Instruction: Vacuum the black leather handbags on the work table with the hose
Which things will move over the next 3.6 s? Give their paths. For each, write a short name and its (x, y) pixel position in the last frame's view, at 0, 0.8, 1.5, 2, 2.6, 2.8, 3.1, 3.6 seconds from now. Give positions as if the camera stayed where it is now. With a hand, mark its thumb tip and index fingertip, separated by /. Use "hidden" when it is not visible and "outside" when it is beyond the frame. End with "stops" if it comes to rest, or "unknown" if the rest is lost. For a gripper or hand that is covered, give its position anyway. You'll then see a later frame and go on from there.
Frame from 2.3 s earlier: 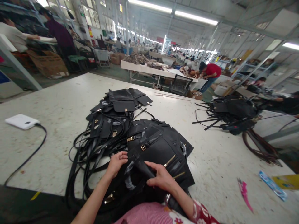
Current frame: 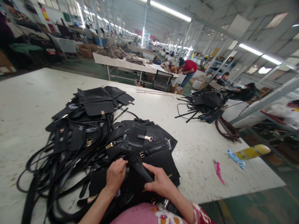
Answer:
vacuum hose with black nozzle: (143, 172) (169, 139) (192, 162) (154, 177) (155, 173) (150, 183) (146, 176) (146, 171)
black leather handbag with gold zipper: (147, 168) (141, 168) (131, 148) (130, 152) (128, 150) (128, 150) (126, 148) (125, 151)
left hand: (125, 164)/(127, 164) (129, 154)/(129, 153) (134, 168)/(143, 162) (133, 172)/(137, 167) (133, 175)/(135, 174) (133, 172)/(134, 172) (130, 172)/(133, 171) (133, 167)/(131, 166)
right hand: (147, 188)/(144, 164) (167, 139)/(170, 128) (191, 172)/(196, 157) (158, 194)/(152, 169) (159, 190)/(154, 164) (158, 203)/(149, 175) (151, 194)/(146, 168) (149, 186)/(145, 162)

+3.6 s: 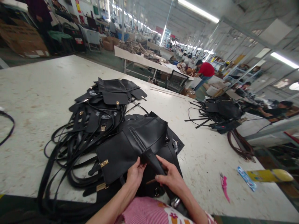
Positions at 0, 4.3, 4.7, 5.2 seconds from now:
vacuum hose with black nozzle: (156, 165) (153, 149) (178, 161) (192, 160)
black leather handbag with gold zipper: (135, 142) hidden (149, 152) (144, 147)
right hand: (157, 180)/(155, 156) (151, 158)/(152, 141) (176, 170)/(178, 154) (192, 164)/(194, 154)

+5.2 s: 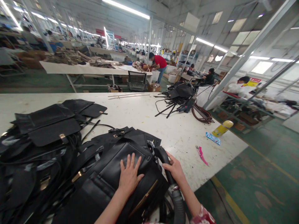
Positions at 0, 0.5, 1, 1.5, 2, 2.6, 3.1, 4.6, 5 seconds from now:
vacuum hose with black nozzle: (164, 160) (152, 159) (143, 155) (123, 138) (126, 152) (136, 151) (166, 159) (150, 166) (148, 167)
black leather handbag with gold zipper: (111, 177) (108, 182) (106, 185) (105, 185) (108, 187) (119, 181) hidden (8, 145) (8, 145)
black leather handbag with gold zipper: (147, 194) (147, 194) (147, 194) (147, 194) (147, 194) (147, 194) (147, 194) (119, 179) (120, 180)
left hand: (140, 173)/(141, 157) (141, 173)/(139, 158) (141, 176)/(138, 159) (140, 179)/(138, 160) (142, 181)/(137, 162) (94, 182)/(92, 174) unknown
right hand: (164, 166)/(165, 152) (155, 170)/(151, 154) (146, 163)/(142, 149) (124, 142)/(123, 134) (127, 157)/(125, 145) (134, 154)/(138, 142) (163, 165)/(167, 151) (150, 175)/(151, 158) (147, 176)/(148, 158)

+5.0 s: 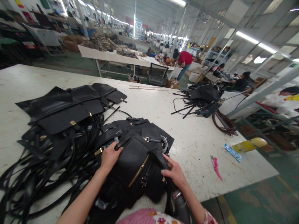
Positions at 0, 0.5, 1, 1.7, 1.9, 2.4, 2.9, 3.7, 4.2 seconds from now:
vacuum hose with black nozzle: (162, 162) (144, 148) (145, 152) (132, 170) (116, 169) (165, 171) (148, 177) (110, 184) (111, 173)
black leather handbag with gold zipper: (131, 165) (129, 175) (123, 179) (127, 153) (130, 148) (124, 152) (123, 152) (123, 154) (128, 148)
left hand: (122, 147)/(120, 144) (127, 157)/(126, 153) (101, 183)/(102, 183) (111, 174)/(113, 164) (112, 170)/(113, 166) (104, 162)/(102, 162) (104, 163)/(102, 162) (97, 177)/(96, 167) (101, 174)/(100, 166)
right hand: (161, 171)/(162, 153) (144, 154)/(142, 141) (145, 159)/(146, 143) (136, 186)/(133, 162) (117, 185)/(115, 160) (164, 182)/(165, 161) (152, 196)/(150, 171) (115, 203)/(110, 174) (109, 192)/(109, 164)

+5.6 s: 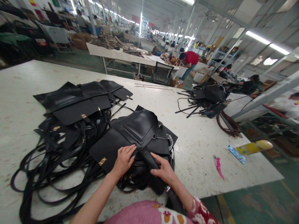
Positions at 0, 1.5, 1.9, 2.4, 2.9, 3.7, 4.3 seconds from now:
vacuum hose with black nozzle: (150, 160) (141, 145) (150, 140) (150, 148) (141, 151) (150, 135) (175, 151)
black leather handbag with gold zipper: (127, 137) (122, 138) (127, 135) (132, 141) (131, 149) (115, 158) (127, 168)
left hand: (134, 155)/(137, 147) (134, 154)/(136, 148) (118, 137)/(114, 130) (119, 140)/(118, 139) (121, 151)/(120, 152) (99, 148)/(101, 146) (132, 139)/(129, 129)
right hand: (152, 172)/(150, 153) (141, 153)/(139, 139) (149, 147)/(150, 133) (150, 155)/(150, 141) (142, 162)/(140, 145) (152, 148)/(152, 129) (176, 161)/(179, 148)

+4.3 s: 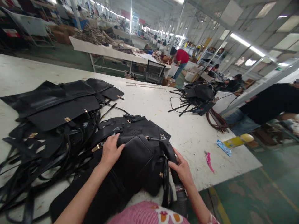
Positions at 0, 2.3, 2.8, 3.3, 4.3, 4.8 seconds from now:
vacuum hose with black nozzle: (169, 152) (148, 126) (151, 144) (152, 137) (125, 167) (143, 159)
black leather handbag with gold zipper: (119, 174) (133, 136) (131, 163) (128, 170) (112, 181) (109, 171)
left hand: (124, 143)/(120, 133) (136, 135)/(136, 131) (132, 146)/(137, 134) (129, 147)/(133, 138) (102, 162)/(104, 157) (90, 153)/(88, 150)
right hand: (170, 163)/(173, 149) (142, 135)/(147, 121) (151, 158)/(151, 138) (152, 148)/(156, 131) (126, 183)/(125, 156) (146, 177)/(145, 152)

